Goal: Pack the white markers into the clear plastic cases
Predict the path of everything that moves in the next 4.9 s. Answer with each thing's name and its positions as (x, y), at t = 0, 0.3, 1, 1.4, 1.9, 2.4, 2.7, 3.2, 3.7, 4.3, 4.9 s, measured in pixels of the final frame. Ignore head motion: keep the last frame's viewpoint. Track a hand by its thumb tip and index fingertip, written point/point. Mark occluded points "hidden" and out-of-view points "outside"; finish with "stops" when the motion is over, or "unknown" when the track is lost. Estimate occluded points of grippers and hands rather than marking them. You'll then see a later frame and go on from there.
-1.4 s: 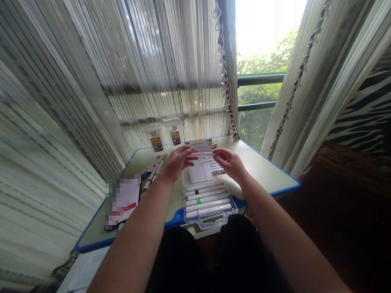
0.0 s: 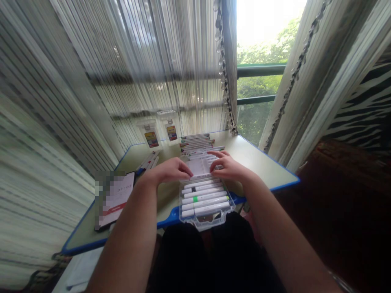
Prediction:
left hand: (189, 179)/(192, 179) (190, 180)/(193, 179) (191, 180)/(192, 179) (189, 175)/(192, 175) (180, 154)/(183, 152) (180, 151)/(182, 153) (175, 147)/(178, 151) (171, 154)/(167, 161) (166, 155)/(152, 156) (166, 161)/(156, 160) (166, 164)/(162, 164)
right hand: (212, 173)/(210, 174) (212, 174)/(210, 174) (210, 173)/(207, 174) (210, 168)/(207, 169) (206, 163)/(202, 162) (207, 161)/(203, 157) (206, 161)/(202, 157) (205, 160)/(201, 157) (206, 160)/(201, 157) (206, 160)/(203, 159) (207, 158)/(203, 160)

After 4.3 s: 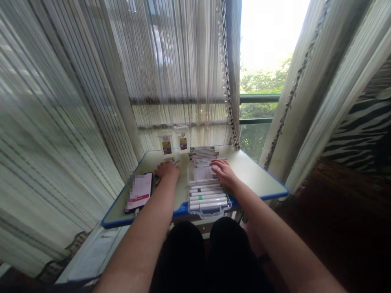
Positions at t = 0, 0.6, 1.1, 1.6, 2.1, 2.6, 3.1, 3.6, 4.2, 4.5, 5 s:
white marker: hidden hidden (179, 158) (204, 166) (208, 165) (208, 165) (208, 175) (207, 178) stops
left hand: (178, 166)/(169, 165) (178, 169)/(174, 169) (178, 159)/(177, 159) (201, 168)/(203, 166) (200, 166)/(202, 163) (200, 168)/(200, 165) (201, 177)/(202, 176) (197, 178)/(202, 178) (198, 177)/(202, 177) (186, 169)/(187, 167) (183, 171)/(181, 169)
right hand: (212, 167)/(209, 166) (213, 166)/(209, 167) (215, 163)/(211, 166) (214, 165)/(212, 162) (216, 163)/(216, 167) (218, 164)/(218, 168) (217, 172)/(216, 175) stops

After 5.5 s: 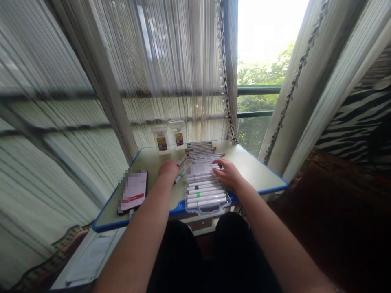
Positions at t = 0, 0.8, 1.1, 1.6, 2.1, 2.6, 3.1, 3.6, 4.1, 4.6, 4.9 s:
white marker with red band: (181, 161) (180, 160) (189, 151) (204, 159) (203, 167) (203, 171) stops
left hand: (180, 168)/(178, 169) (174, 165)/(175, 167) (182, 155)/(185, 152) (196, 160)/(195, 158) (192, 169)/(194, 168) (192, 172)/(195, 172) (192, 172)/(196, 173) (193, 173)/(196, 174) (193, 172)/(196, 171) (190, 164)/(193, 162) (191, 168)/(193, 168)

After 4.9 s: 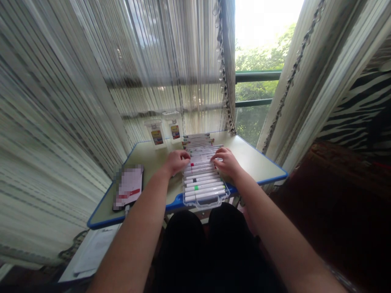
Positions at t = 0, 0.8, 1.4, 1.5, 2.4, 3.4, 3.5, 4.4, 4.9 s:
white marker with blue cap: hidden hidden (170, 153) (171, 149) (199, 159) (199, 158) (200, 156) (200, 155) (200, 161)
left hand: (188, 161)/(190, 161) (176, 160)/(177, 159) (168, 163)/(170, 161) (170, 158)/(172, 155) (192, 157)/(196, 156) (195, 154)/(195, 155) (193, 152)/(193, 153) (191, 159)/(193, 155) (191, 163)/(192, 161)

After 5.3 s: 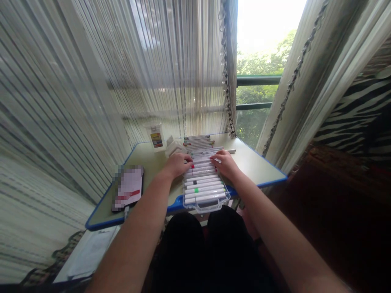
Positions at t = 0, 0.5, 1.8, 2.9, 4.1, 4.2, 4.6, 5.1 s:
white marker with purple band: hidden hidden hidden hidden (171, 159) (174, 154) (197, 164) (201, 155)
left hand: (192, 164)/(193, 164) (191, 164)/(193, 164) (180, 166)/(176, 167) (175, 158)/(176, 158) (174, 159)/(174, 161) (174, 153)/(176, 156) (200, 162)/(195, 172) (189, 158)/(191, 154)
right hand: (211, 160)/(209, 160) (212, 160)/(209, 161) (212, 161)/(208, 160) (211, 161)/(209, 161) (212, 160)/(209, 160) (212, 160)/(209, 160) (204, 165)/(199, 156) (210, 157)/(208, 158)

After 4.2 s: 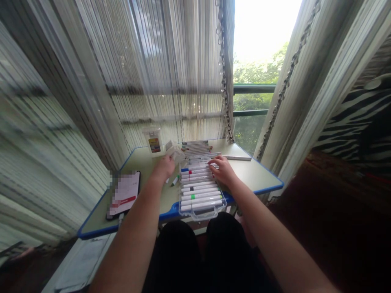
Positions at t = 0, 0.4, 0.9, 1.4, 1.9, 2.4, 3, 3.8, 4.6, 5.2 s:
white marker with purple band: (172, 159) (194, 170) (198, 161) (198, 164) stops
left hand: (172, 158)/(174, 161) (198, 168)/(193, 177) (187, 163)/(189, 159) (189, 166)/(191, 164) (187, 165)/(189, 165) (187, 165)/(187, 166) (188, 166)/(188, 165) (189, 167)/(190, 167) (175, 166)/(176, 167) (179, 173)/(178, 174)
right hand: (210, 165)/(207, 165) (202, 170)/(197, 162) (208, 163)/(206, 163) (209, 163)/(208, 163) (210, 164)/(207, 163) (211, 164)/(207, 164) (208, 167)/(206, 167) (207, 168)/(206, 168) (209, 166)/(208, 163) (209, 166)/(207, 164)

